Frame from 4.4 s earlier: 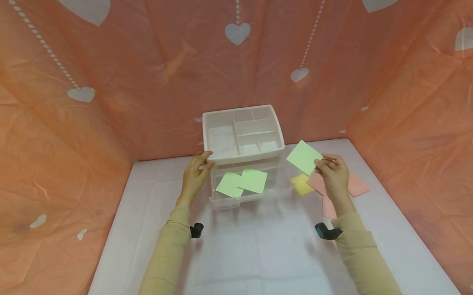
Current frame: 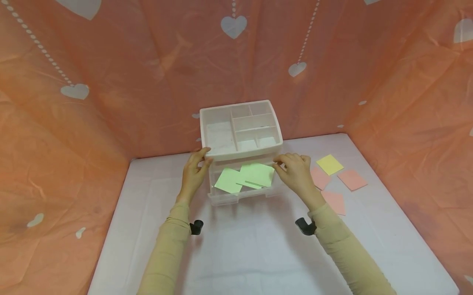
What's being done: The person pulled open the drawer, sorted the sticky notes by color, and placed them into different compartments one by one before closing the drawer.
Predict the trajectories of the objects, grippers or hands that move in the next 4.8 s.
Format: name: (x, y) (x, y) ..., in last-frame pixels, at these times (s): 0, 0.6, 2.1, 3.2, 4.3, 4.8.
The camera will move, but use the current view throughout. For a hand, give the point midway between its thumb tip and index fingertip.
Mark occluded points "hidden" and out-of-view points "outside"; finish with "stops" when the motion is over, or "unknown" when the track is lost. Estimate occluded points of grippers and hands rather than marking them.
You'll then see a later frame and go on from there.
clear plastic drawer: (245, 181) (245, 181) (244, 172) (243, 162) stops
right hand: (270, 163) (265, 177) (255, 176) (248, 168) (248, 178) (245, 177)

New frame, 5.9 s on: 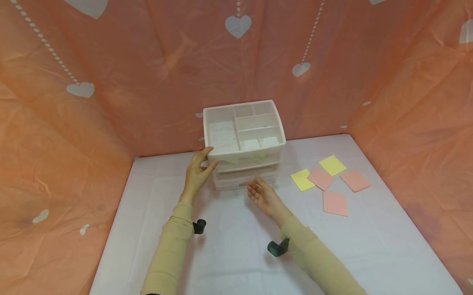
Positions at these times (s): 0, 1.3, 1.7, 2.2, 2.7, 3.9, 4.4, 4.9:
clear plastic drawer: (246, 179) (247, 189) (248, 194) stops
right hand: (252, 179) (252, 192) (254, 196) (256, 203) (257, 205) (256, 208) (268, 194) (299, 180)

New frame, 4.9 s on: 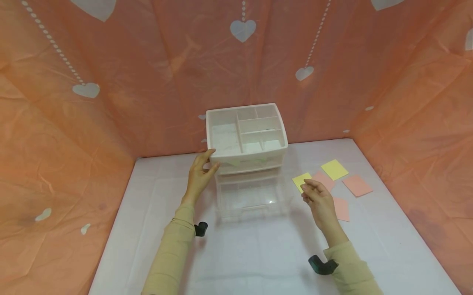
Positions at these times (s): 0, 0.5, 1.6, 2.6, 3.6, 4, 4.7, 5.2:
pink sticky note pad: (340, 209) (340, 209) (335, 206) (336, 207) (335, 206) (333, 199) (327, 185) (313, 179)
right hand: (301, 184) (324, 184) (338, 207) (340, 210) (345, 203) (344, 196) (337, 184) (323, 178)

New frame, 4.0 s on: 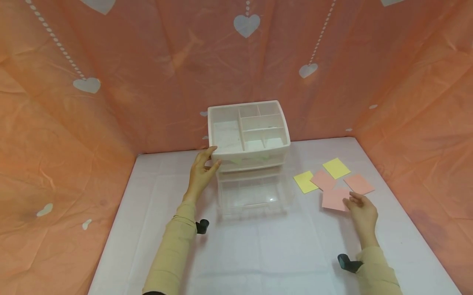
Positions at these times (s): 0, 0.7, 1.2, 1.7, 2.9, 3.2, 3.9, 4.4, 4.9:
pink sticky note pad: (336, 198) (330, 184) (316, 179) (293, 171) (244, 182) (237, 184) (235, 192) stops
right hand: (346, 195) (339, 183) (325, 177) (301, 169) (250, 175) (243, 177) (238, 185) stops

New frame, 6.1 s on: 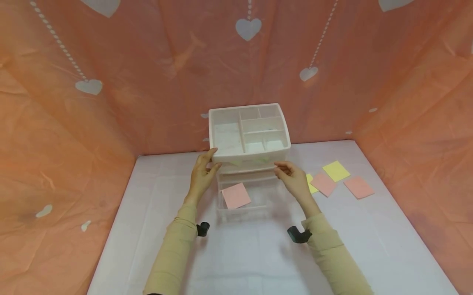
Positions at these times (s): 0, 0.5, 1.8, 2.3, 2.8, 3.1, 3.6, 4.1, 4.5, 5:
pink sticky note pad: (323, 184) (323, 184) (324, 183) (325, 183) (327, 184) (328, 184) (330, 185) (334, 186) (332, 181) (329, 171)
right hand: (272, 166) (303, 162) (328, 185) (327, 187) (330, 191) (331, 190) (337, 188) (341, 187) (341, 183) (338, 173)

